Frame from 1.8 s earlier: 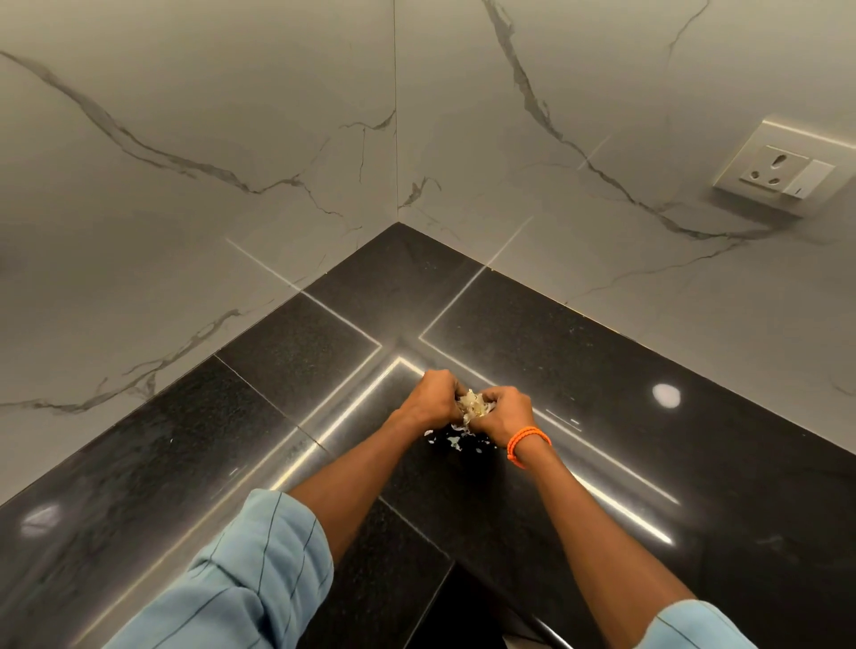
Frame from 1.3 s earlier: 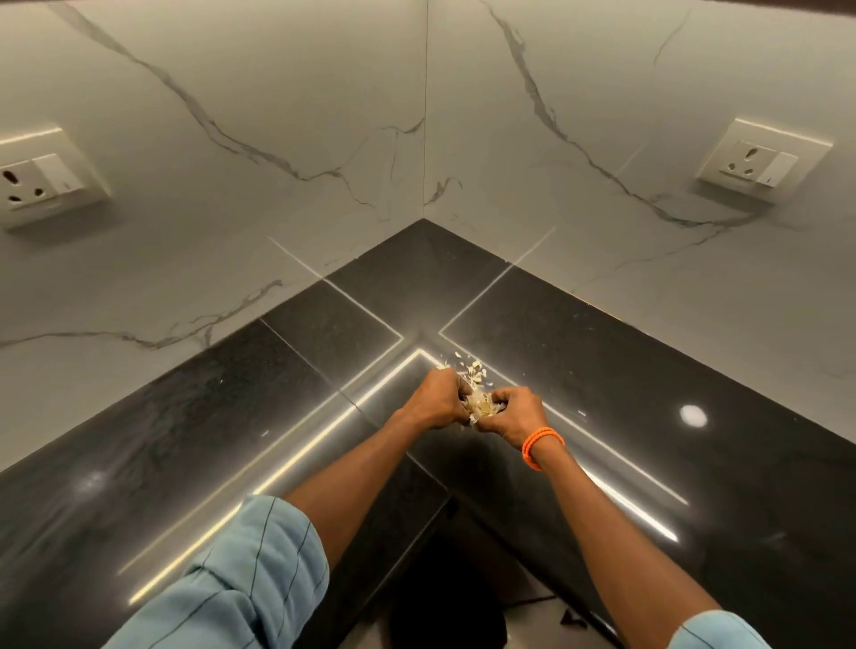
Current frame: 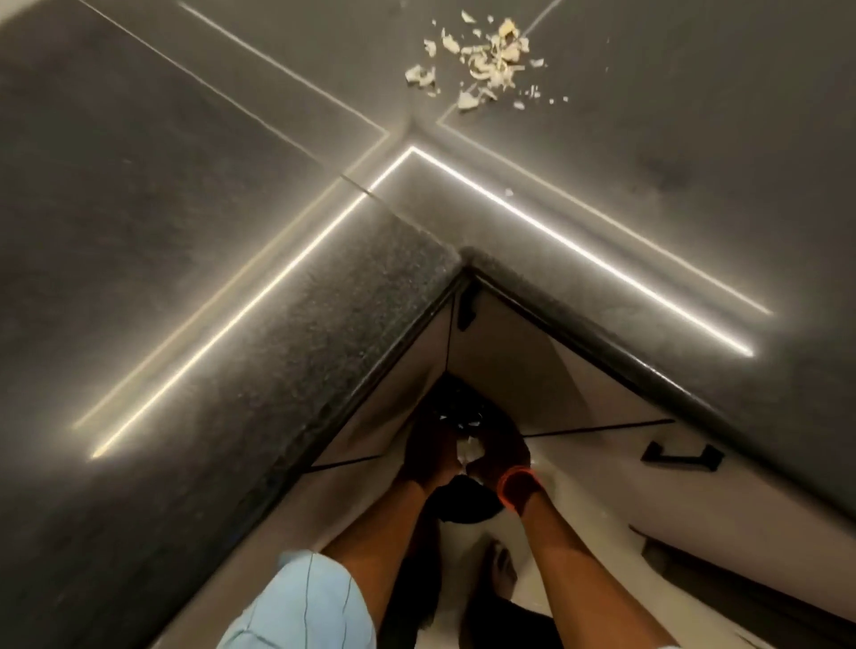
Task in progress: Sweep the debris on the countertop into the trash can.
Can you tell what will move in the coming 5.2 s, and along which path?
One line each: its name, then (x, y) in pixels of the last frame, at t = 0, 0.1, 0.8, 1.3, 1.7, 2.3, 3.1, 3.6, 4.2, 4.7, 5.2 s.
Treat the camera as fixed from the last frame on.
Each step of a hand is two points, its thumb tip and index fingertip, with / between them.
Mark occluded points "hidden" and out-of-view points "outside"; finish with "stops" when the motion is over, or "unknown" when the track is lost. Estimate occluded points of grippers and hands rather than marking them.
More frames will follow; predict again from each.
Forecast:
bunch of pale debris flakes: (490, 60) (490, 60) (490, 60) (490, 60) (490, 60) (453, 57) (463, 93) (463, 72) (487, 171) (488, 433) (458, 460)
left hand: (466, 461)/(461, 438) (463, 459)/(459, 438) (466, 437)/(464, 415) (480, 221)/(456, 153) (454, 151)/(408, 94) outside (450, 103)/(412, 18) (461, 39)/(472, 28) (471, 178)/(486, 140) (487, 469)/(483, 425) (460, 468)/(448, 452)
right hand: (468, 461)/(477, 423) (469, 452)/(479, 420) (508, 454)/(501, 420) (532, 239)/(563, 188) (489, 159)/(563, 119) outside (496, 101)/(502, 44) (468, 55)/(454, 54) (484, 160)/(488, 129) (481, 470)/(482, 443) (470, 469)/(478, 443)

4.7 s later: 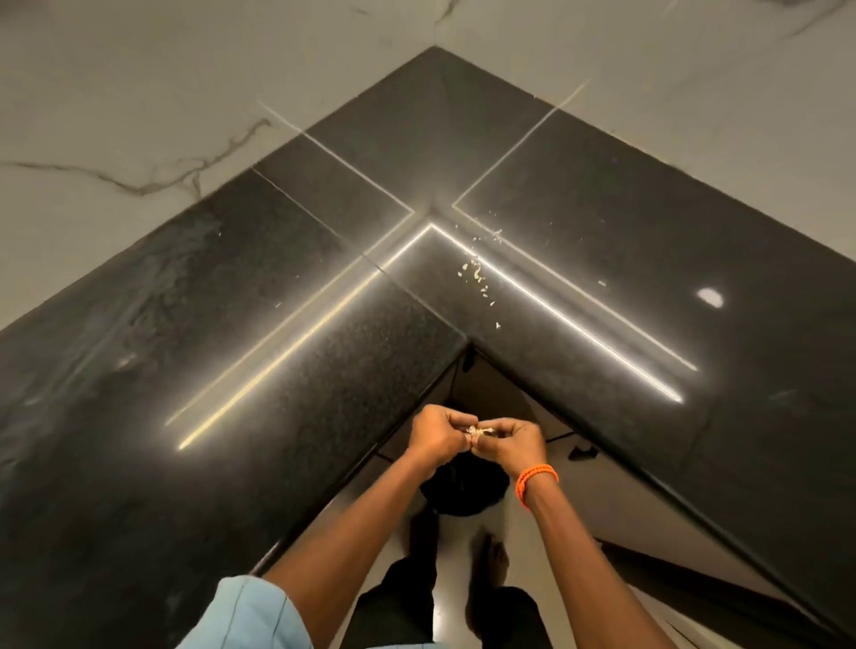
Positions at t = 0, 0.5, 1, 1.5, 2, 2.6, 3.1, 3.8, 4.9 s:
bunch of pale debris flakes: (477, 432) (458, 460) hidden hidden hidden hidden hidden hidden hidden
small pale debris crumbs: (477, 273) (477, 273) (477, 273) (477, 273) (477, 273) (477, 273) (478, 314) (478, 374) (450, 473)
left hand: (476, 447)/(475, 426) (458, 464)/(451, 454) (436, 464)/(440, 451) (501, 376)/(511, 368) (484, 294)/(464, 281) (443, 376)/(459, 354) (438, 367)/(463, 341) (452, 365)/(467, 346) (427, 452)/(459, 445)
right hand: (473, 447)/(474, 434) (465, 464)/(471, 448) (475, 460)/(475, 453) (556, 377)/(584, 355) (525, 303)/(565, 279) (484, 216)/(492, 188) (468, 296)/(449, 258) (500, 330)/(506, 292) (502, 463)/(497, 464)

